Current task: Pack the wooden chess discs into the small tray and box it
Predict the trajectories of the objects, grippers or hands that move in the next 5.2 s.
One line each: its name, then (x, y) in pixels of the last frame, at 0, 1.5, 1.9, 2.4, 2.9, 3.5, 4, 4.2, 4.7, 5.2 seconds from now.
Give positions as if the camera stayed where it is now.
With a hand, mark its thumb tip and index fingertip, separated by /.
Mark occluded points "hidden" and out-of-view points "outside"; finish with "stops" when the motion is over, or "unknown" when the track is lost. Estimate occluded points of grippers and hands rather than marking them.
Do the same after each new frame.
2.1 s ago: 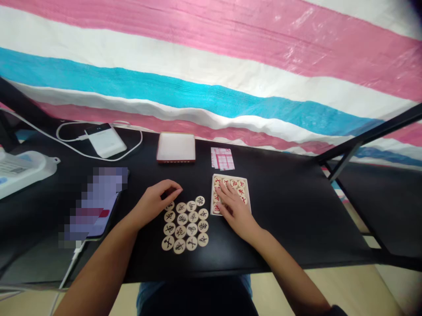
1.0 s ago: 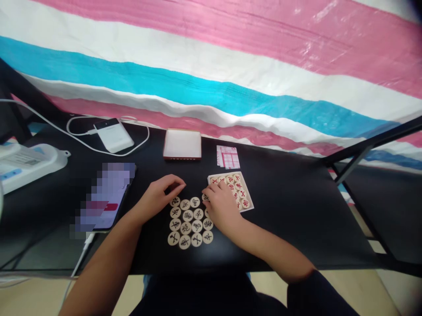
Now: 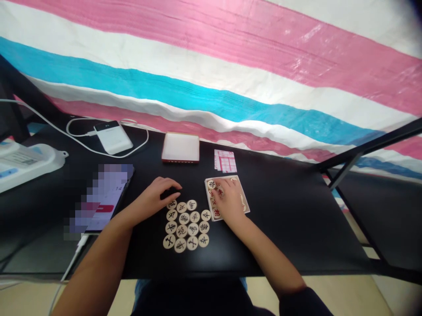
wooden disc with black character: (171, 205) (213, 192) stops
wooden disc with black character: (192, 205) (192, 205) (192, 206) (192, 206) (197, 193) (208, 193) (218, 183) stops
wooden disc with black character: (181, 207) (181, 207) (181, 207) hidden hidden hidden (182, 208) (182, 208) (184, 206) (196, 201)
left hand: (180, 196)/(181, 190) (186, 197)/(186, 191) (191, 212)/(193, 203) (194, 210)/(194, 205) (198, 200)/(193, 191) (199, 205)/(198, 198) (186, 203)/(188, 198) (184, 207)/(188, 200) (187, 208)/(187, 206) (195, 201)/(197, 198)
right hand: (216, 189)/(212, 181) (216, 191)/(219, 192) (222, 188)/(220, 190) (217, 192)/(216, 193) (205, 202)/(204, 199) (214, 196)/(215, 194) (223, 184)/(223, 184) (223, 186)/(223, 185) (215, 195)/(213, 191) (202, 206)/(200, 203)

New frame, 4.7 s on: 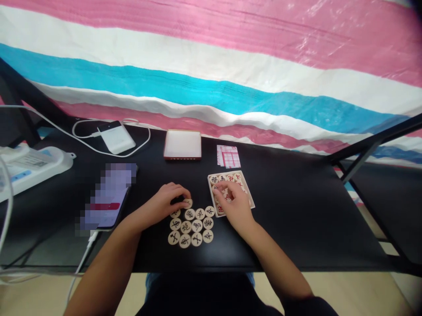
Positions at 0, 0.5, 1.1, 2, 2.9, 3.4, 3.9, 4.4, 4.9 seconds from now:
wooden disc with black character: (187, 203) (199, 197) (201, 197) (225, 187) stops
wooden disc with black character: (190, 214) (190, 214) (190, 214) (190, 214) (188, 209) (203, 198) (236, 182) (232, 177) (231, 176)
left hand: (190, 204)/(190, 202) (197, 198)/(199, 194) (200, 202)/(202, 194) (197, 198)/(197, 194) (190, 216)/(194, 208) (204, 205)/(208, 193) (212, 185)/(214, 177) (208, 185)/(210, 177) (202, 219)/(210, 210)
right hand: (218, 191)/(216, 187) (205, 202)/(203, 199) (206, 202)/(205, 197) (231, 186)/(230, 184) (231, 186)/(228, 184) (225, 190)/(221, 188) (236, 182)/(235, 177) (234, 180)/(231, 173) (236, 181)/(234, 172)

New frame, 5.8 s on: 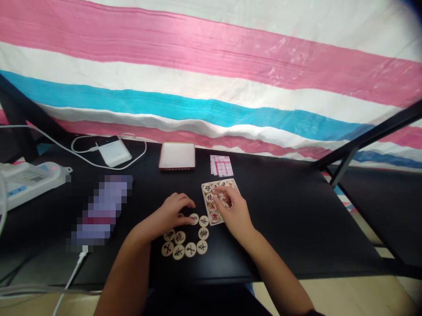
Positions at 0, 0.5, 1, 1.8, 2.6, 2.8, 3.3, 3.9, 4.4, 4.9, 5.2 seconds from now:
wooden disc with black character: (194, 219) (199, 205) (226, 193) stops
wooden disc with black character: (189, 216) (184, 216) (180, 216) (182, 210) (232, 183) stops
wooden disc with black character: (204, 221) (204, 221) (204, 221) (204, 221) (204, 221) (204, 221) (203, 221) (213, 204) (235, 192) (235, 194) (238, 194)
left hand: (194, 222)/(195, 211) (198, 211)/(203, 200) (189, 213)/(192, 203) (187, 214)/(185, 210) (201, 208)/(205, 199) (201, 219)/(205, 213) (200, 227)/(207, 221) (200, 213)/(206, 200) (199, 207)/(203, 200) (204, 209)/(211, 195) (206, 213)/(206, 207)
right hand: (218, 198)/(215, 192) (205, 205)/(204, 200) (231, 193)/(230, 193) (228, 194)/(228, 190) (237, 184)/(236, 182) (235, 183)/(232, 184) (226, 194)/(222, 195) (216, 204)/(214, 200) (238, 191)/(238, 194) (236, 197)/(231, 195) (239, 196)/(235, 192)

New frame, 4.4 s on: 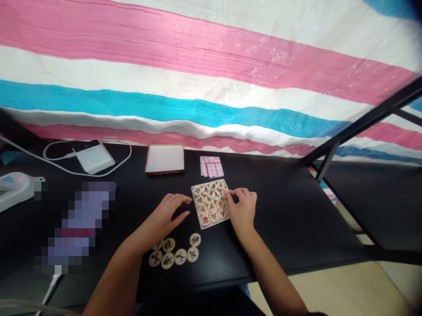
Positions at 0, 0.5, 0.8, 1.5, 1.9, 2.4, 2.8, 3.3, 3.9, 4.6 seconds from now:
wooden disc with black character: (195, 240) (195, 240) (195, 240) (184, 220) (190, 207) (205, 204) stops
wooden disc with black character: (193, 254) (193, 254) (193, 254) (187, 232) (185, 231) (185, 231) (185, 231) (186, 225) (198, 215) (213, 204)
left hand: (188, 212)/(192, 203) (194, 213)/(201, 198) (195, 218)/(196, 211) (188, 226)/(187, 219) (190, 213)/(197, 204) (190, 211)/(194, 201) (179, 208)/(181, 202) (189, 231)/(190, 224) (193, 221)/(203, 208) (188, 242)/(191, 232)
right hand: (228, 192)/(228, 195) (226, 198)/(222, 196) (229, 197)/(225, 193) (196, 238)/(192, 235) (195, 209)/(194, 204) (205, 206)/(205, 202) (208, 207)/(206, 203) (209, 208)/(206, 206) (203, 214)/(203, 210) (219, 205)/(218, 208)

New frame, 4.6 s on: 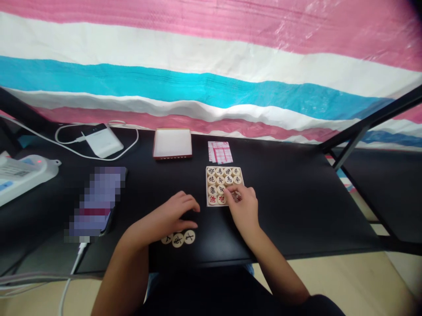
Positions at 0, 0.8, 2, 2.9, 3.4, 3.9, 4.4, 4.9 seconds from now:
wooden disc with black character: (189, 236) (198, 204) (232, 190) stops
wooden disc with black character: hidden hidden hidden (209, 195) (240, 190) hidden hidden hidden
wooden disc with black character: (168, 224) (168, 224) (168, 224) (168, 224) (168, 224) (168, 224) (166, 222) (176, 209)
left hand: (197, 225)/(200, 215) (202, 210)/(204, 200) (184, 202)/(185, 194) (208, 202)/(208, 192) (168, 218)/(174, 203) unknown
right hand: (227, 191)/(226, 194) (205, 209)/(204, 203) (232, 190)/(234, 189) (214, 197)/(212, 193) (243, 190)/(241, 187) (229, 195)/(224, 190) (232, 191)/(226, 183) (227, 203)/(218, 191)

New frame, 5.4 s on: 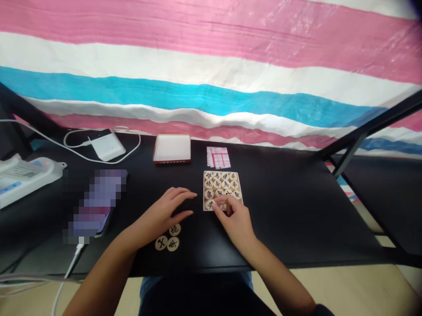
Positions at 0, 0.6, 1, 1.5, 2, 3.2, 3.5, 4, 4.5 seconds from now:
wooden disc with black character: (161, 243) (162, 241) (181, 216) (221, 204) (219, 205) (218, 204) (218, 204) hidden hidden
wooden disc with black character: (173, 244) (173, 244) (173, 244) (173, 244) (173, 244) (205, 216) (228, 206) (230, 203) (230, 203)
wooden disc with black character: (175, 229) (175, 229) (175, 229) (175, 229) (175, 229) (178, 212) (177, 212) (211, 214) (206, 209)
left hand: (191, 212)/(197, 198) (162, 248)/(166, 237) (177, 225)/(183, 211) (181, 222)/(189, 208) (169, 247)/(187, 225) (177, 217)/(183, 206) (177, 218)/(182, 206) (208, 221)/(219, 206) (205, 215)/(212, 204)
right hand: (215, 205)/(214, 204) (216, 202)/(211, 202) (197, 216)/(195, 213) (226, 204)/(225, 210) (225, 206)/(223, 208) (208, 221)/(206, 212) (232, 211)/(227, 205) (214, 215)/(212, 209) (211, 210)/(208, 205)

